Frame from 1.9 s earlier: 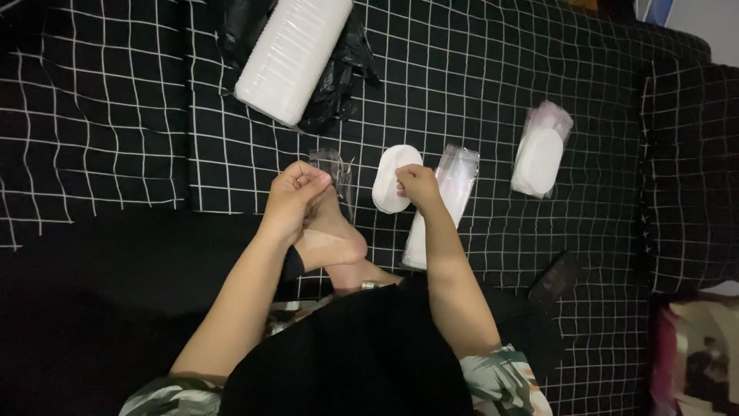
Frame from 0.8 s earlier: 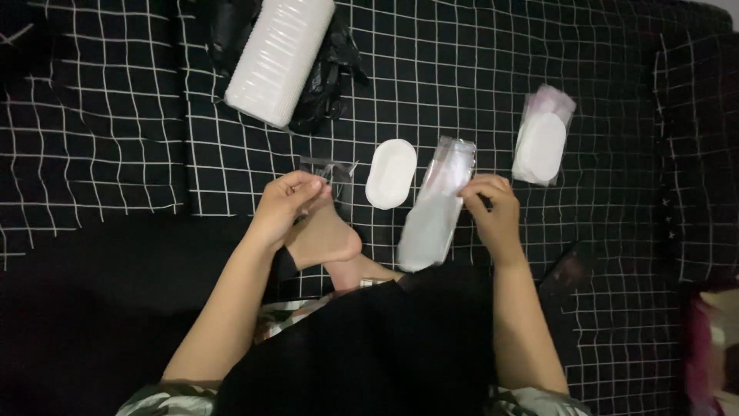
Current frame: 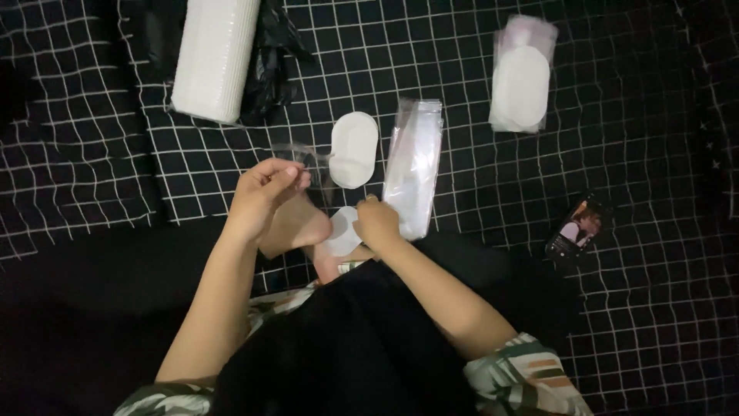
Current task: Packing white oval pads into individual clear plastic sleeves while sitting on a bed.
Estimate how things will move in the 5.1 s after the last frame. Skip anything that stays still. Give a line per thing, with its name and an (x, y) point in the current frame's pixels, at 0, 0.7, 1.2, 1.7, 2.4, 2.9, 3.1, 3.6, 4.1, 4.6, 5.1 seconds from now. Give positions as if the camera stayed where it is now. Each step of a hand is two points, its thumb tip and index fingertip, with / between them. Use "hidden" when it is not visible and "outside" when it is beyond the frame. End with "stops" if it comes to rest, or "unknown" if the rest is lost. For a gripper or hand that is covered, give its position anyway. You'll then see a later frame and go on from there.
white oval pad: (344, 231) (457, 165) (442, 172) (418, 182) (393, 202) (385, 219) (380, 208) (396, 153) (348, 184) (355, 177) (370, 164)
single clear plastic sleeve: (305, 177) (343, 200) (352, 205) (352, 211) (346, 218) (343, 230) (334, 220) (331, 79) (306, 118) (311, 134) (336, 125)
left hand: (297, 169)/(304, 166) (347, 183)/(349, 177) (369, 196)/(374, 193) (366, 199)/(368, 197) (360, 201)/(361, 197) (367, 202)/(370, 198) (361, 188)/(363, 174) (312, 174)/(283, 110) (293, 145)/(326, 103) (334, 185)/(334, 102) (356, 162)/(320, 107)
right hand: (358, 223)/(364, 211) (476, 149)/(486, 143) (460, 156)/(467, 152) (440, 169)/(443, 162) (400, 199)/(405, 178) (399, 199)/(391, 190) (397, 196)/(391, 187) (413, 170)/(410, 158) (360, 202)/(355, 202) (368, 193)/(362, 199) (380, 183)/(374, 188)

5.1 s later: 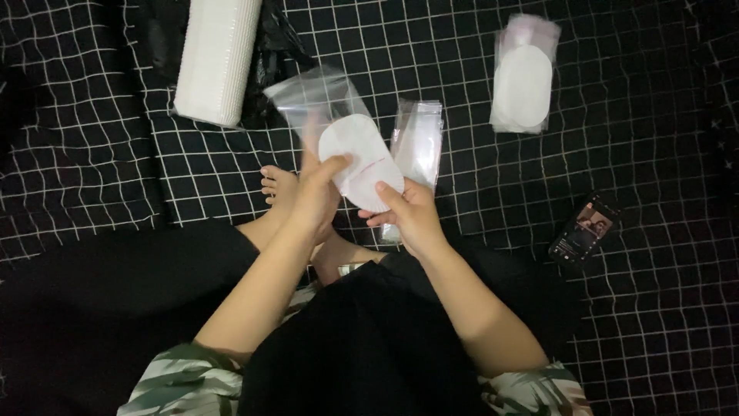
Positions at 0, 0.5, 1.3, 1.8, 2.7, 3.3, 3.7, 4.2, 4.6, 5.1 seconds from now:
white oval pad: (361, 163) (380, 151) (376, 157) (372, 161) (376, 170) (381, 164) (380, 161) (374, 158) (366, 159) (362, 173)
single clear plastic sleeve: (331, 125) (371, 131) (365, 120) (355, 139) (352, 158) (365, 149) (365, 150) (364, 152) (351, 151) (352, 172)
left hand: (351, 162)/(316, 107) (372, 162)/(373, 144) (374, 165)/(371, 164) (366, 174)/(366, 172) (383, 188)/(383, 183) (379, 187)/(376, 179) (389, 189)/(389, 184) (387, 188)/(387, 181) (399, 198)/(396, 192) (396, 197)/(398, 192)
right hand: (375, 183)/(370, 188) (395, 171)/(389, 173) (391, 179)/(388, 172) (390, 175)/(395, 161) (403, 182)/(418, 138) (406, 169)/(428, 121) (406, 167)/(433, 121) (401, 175)/(427, 132) stops

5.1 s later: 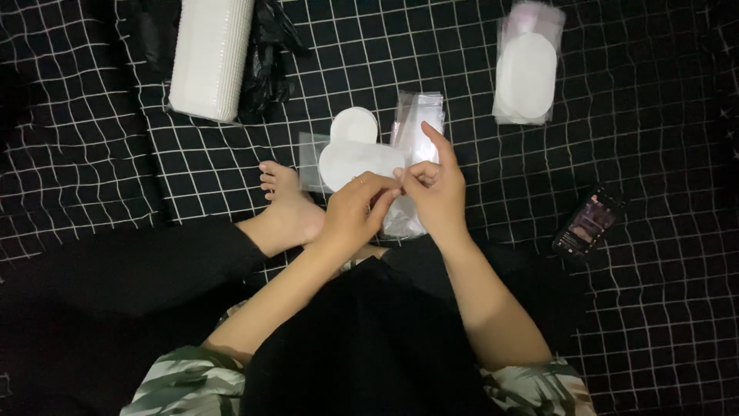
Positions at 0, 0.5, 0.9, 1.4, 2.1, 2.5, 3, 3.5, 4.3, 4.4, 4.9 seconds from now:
white oval pad: (363, 168) (377, 147) (383, 140) (379, 140) (371, 137) (367, 137) (355, 140) (350, 178) (354, 166) (353, 165) (374, 161)
single clear plastic sleeve: (352, 166) (372, 137) (379, 132) (378, 137) (371, 137) (367, 137) (361, 146) (357, 177) (360, 156) (360, 156) (377, 149)
left hand: (397, 192)/(399, 187) (390, 197)/(396, 193) (395, 200)/(404, 197) (395, 201)/(406, 195) (401, 205)/(406, 200) (404, 210)/(407, 207) (410, 216)/(397, 201) (320, 166)/(317, 158) (325, 167)/(317, 150) (325, 166)/(317, 149) (354, 180)/(345, 144)
right hand: (398, 173)/(425, 126) (401, 173)/(424, 125) (400, 170)/(433, 122) (394, 168)/(432, 123) (398, 171)/(434, 122) (397, 168)/(433, 122) (406, 165)/(443, 117) (414, 168)/(414, 126) (564, 165)/(590, 169) (566, 164)/(594, 168) (534, 128)/(545, 114)

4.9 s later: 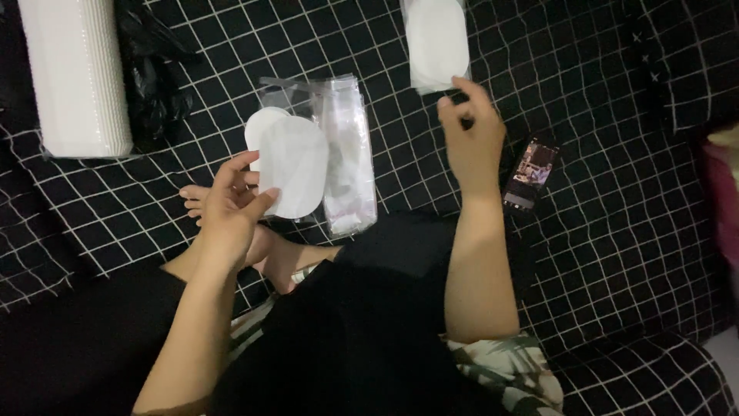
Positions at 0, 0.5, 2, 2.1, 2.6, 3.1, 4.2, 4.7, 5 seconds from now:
white oval pad: (293, 168) (312, 177) (310, 188) (311, 183) (318, 188) (310, 183) (321, 192) (316, 183) (317, 184)
single clear plastic sleeve: (293, 155) (315, 166) (314, 177) (315, 173) (319, 175) (311, 171) (326, 181) (322, 171) (321, 172)
left hand: (276, 194)/(257, 157) (291, 196)/(280, 163) (290, 202)/(271, 167) (299, 206)/(275, 167) (316, 217)/(311, 196) (304, 212)/(299, 197) (307, 212)/(307, 194) stops
right hand: (448, 99)/(456, 82) (432, 102)/(439, 95) (344, 148)/(341, 133) (344, 142)/(342, 133) (377, 126)/(379, 120) (498, 129)/(491, 142) (343, 157)/(343, 127) (434, 104)/(437, 105) (506, 122)/(500, 121)

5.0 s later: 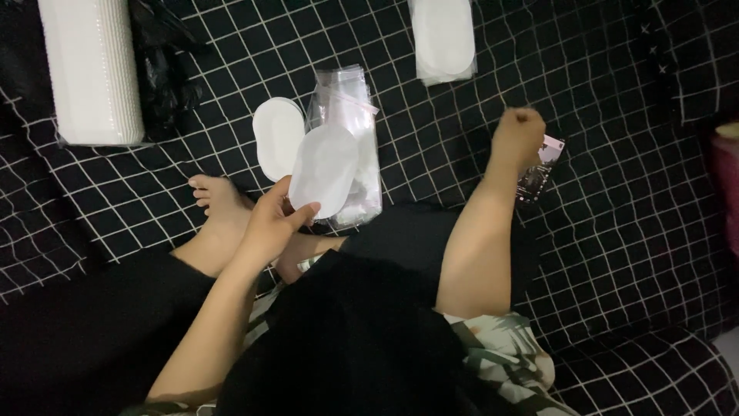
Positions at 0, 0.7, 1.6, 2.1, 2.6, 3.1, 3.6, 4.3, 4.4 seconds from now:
white oval pad: (324, 172) (322, 173) (314, 172) (317, 168) (338, 169) (436, 45) (448, 30) stops
single clear plastic sleeve: (329, 161) (327, 161) (319, 161) (320, 155) (343, 159) (435, 40) (446, 28) stops
left hand: (315, 205)/(317, 184) (314, 205)/(315, 184) (308, 206)/(310, 186) (312, 200)/(308, 180) (336, 201)/(325, 173) (346, 183)/(340, 158) (339, 216)/(327, 198) (332, 196)/(328, 192) (328, 198)/(327, 194)
right hand: (513, 115)/(507, 114) (505, 106)/(500, 107) (515, 109)/(509, 109) (471, 83)/(459, 80) (351, 136)/(353, 128) (444, 78)/(455, 58) (470, 47)/(494, 25) (375, 156)/(378, 128) (382, 153)/(386, 126)

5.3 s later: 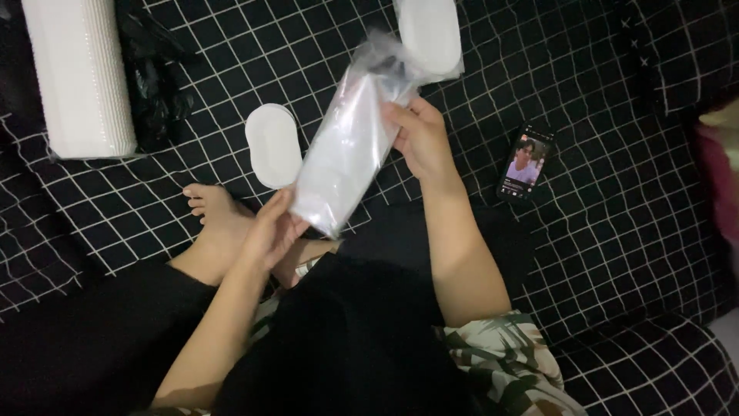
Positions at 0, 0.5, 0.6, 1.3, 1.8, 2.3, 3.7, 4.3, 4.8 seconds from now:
stack of clear plastic sleeves: (352, 141) (338, 154) (328, 168) (309, 182) (297, 168) (292, 175) (293, 171) (290, 176) (283, 181)
left hand: (292, 190)/(304, 185) (286, 194)/(281, 194) (284, 193)/(280, 198) (289, 190)/(281, 175) (269, 180)/(258, 164) (256, 184)/(254, 179) (255, 187)/(252, 179) (248, 186)/(250, 190) (248, 190)/(246, 201)
right hand: (382, 104)/(385, 96) (399, 111)/(404, 83) (396, 121)/(395, 98) (348, 156)/(361, 139) (353, 137)/(364, 129) (341, 155)/(349, 131) (341, 157)/(348, 154) (343, 152)/(348, 126) (343, 155)/(340, 145)

